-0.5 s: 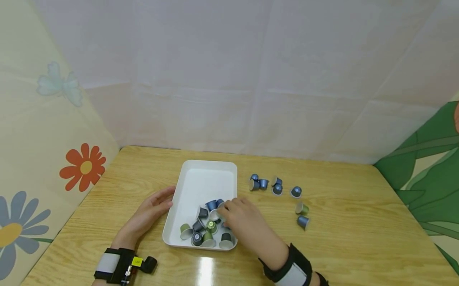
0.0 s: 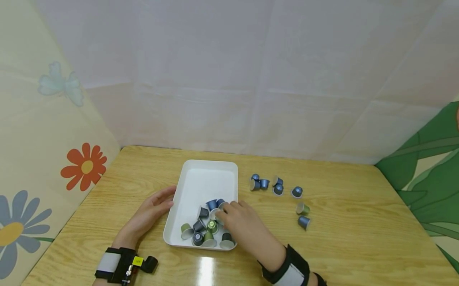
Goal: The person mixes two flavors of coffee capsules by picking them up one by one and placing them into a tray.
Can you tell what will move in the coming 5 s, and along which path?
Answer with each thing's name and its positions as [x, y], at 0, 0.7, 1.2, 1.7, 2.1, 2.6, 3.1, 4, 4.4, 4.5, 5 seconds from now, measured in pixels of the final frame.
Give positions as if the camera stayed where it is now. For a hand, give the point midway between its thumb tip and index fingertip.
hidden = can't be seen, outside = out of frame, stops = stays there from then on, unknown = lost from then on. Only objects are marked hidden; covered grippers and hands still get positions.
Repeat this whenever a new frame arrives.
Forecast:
right hand: [229, 222] [228, 224] [227, 222] [227, 220] [228, 221] [226, 222] [233, 217] [258, 205] [273, 202] [277, 201] [291, 199]

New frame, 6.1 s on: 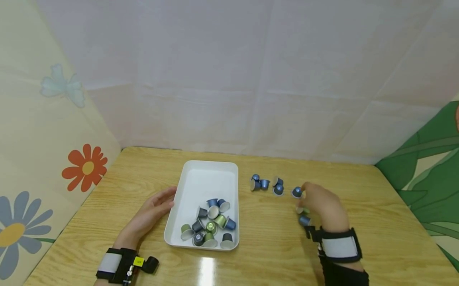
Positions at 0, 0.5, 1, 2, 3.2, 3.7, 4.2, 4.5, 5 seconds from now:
green coffee capsule: [302, 210] [301, 210] [300, 209] hidden [278, 197] [270, 200] [256, 203] [248, 205] [225, 210]
right hand: [310, 198] [310, 203] [310, 212] unknown

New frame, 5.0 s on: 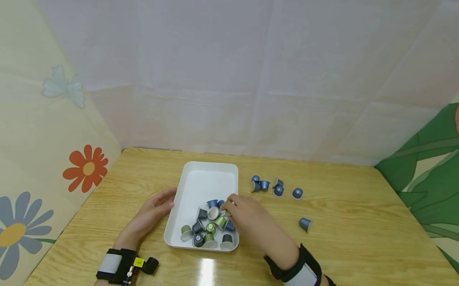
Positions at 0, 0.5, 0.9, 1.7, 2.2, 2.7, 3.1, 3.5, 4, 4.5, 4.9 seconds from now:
green coffee capsule: [225, 211] [214, 221] hidden hidden hidden hidden [216, 220] [220, 219] stops
right hand: [236, 214] [225, 226] [222, 231] [225, 229] [225, 229] [228, 228] [230, 224] [233, 221] [242, 219] [251, 213] [262, 211]

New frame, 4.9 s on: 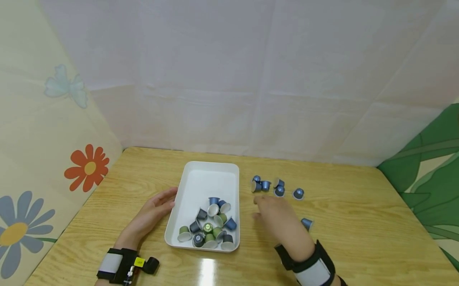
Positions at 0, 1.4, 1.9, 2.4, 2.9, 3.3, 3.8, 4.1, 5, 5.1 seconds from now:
blue coffee capsule: [307, 224] [307, 224] [307, 225] [311, 224] [312, 222] [312, 218] hidden hidden [285, 195] [283, 196]
right hand: [263, 212] [308, 206] [309, 216] [314, 219] [314, 219] [318, 213] [311, 204] [308, 203] [290, 199] [288, 199]

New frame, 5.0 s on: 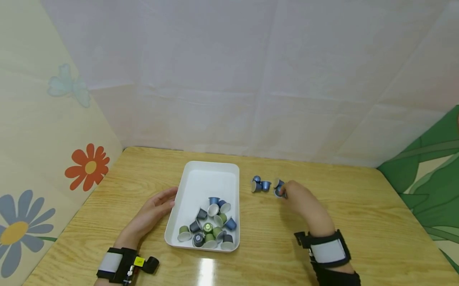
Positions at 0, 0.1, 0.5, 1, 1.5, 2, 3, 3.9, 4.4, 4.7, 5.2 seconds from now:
blue coffee capsule: [285, 195] [283, 196] [275, 196] [263, 198] [251, 203] [238, 212] hidden hidden [231, 228] stops
right hand: [290, 199] [287, 199] [280, 200] [268, 199] [258, 206] [244, 215] [229, 231] [226, 222] [234, 204] [246, 191] [256, 185]

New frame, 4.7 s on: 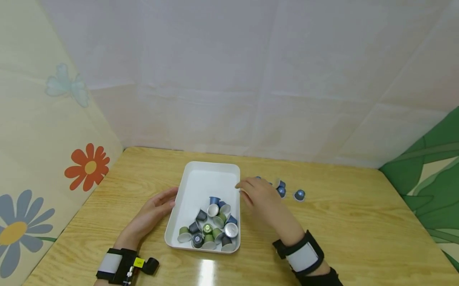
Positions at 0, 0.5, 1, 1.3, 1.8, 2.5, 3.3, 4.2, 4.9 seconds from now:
dark blue coffee capsule: [257, 187] [257, 187] [257, 187] [256, 189] [257, 193] [257, 191] [260, 186] [236, 202] [217, 221]
right hand: [247, 192] [256, 186] [259, 188] [262, 191] [263, 195] [265, 193] [270, 188] [244, 204] [226, 223]

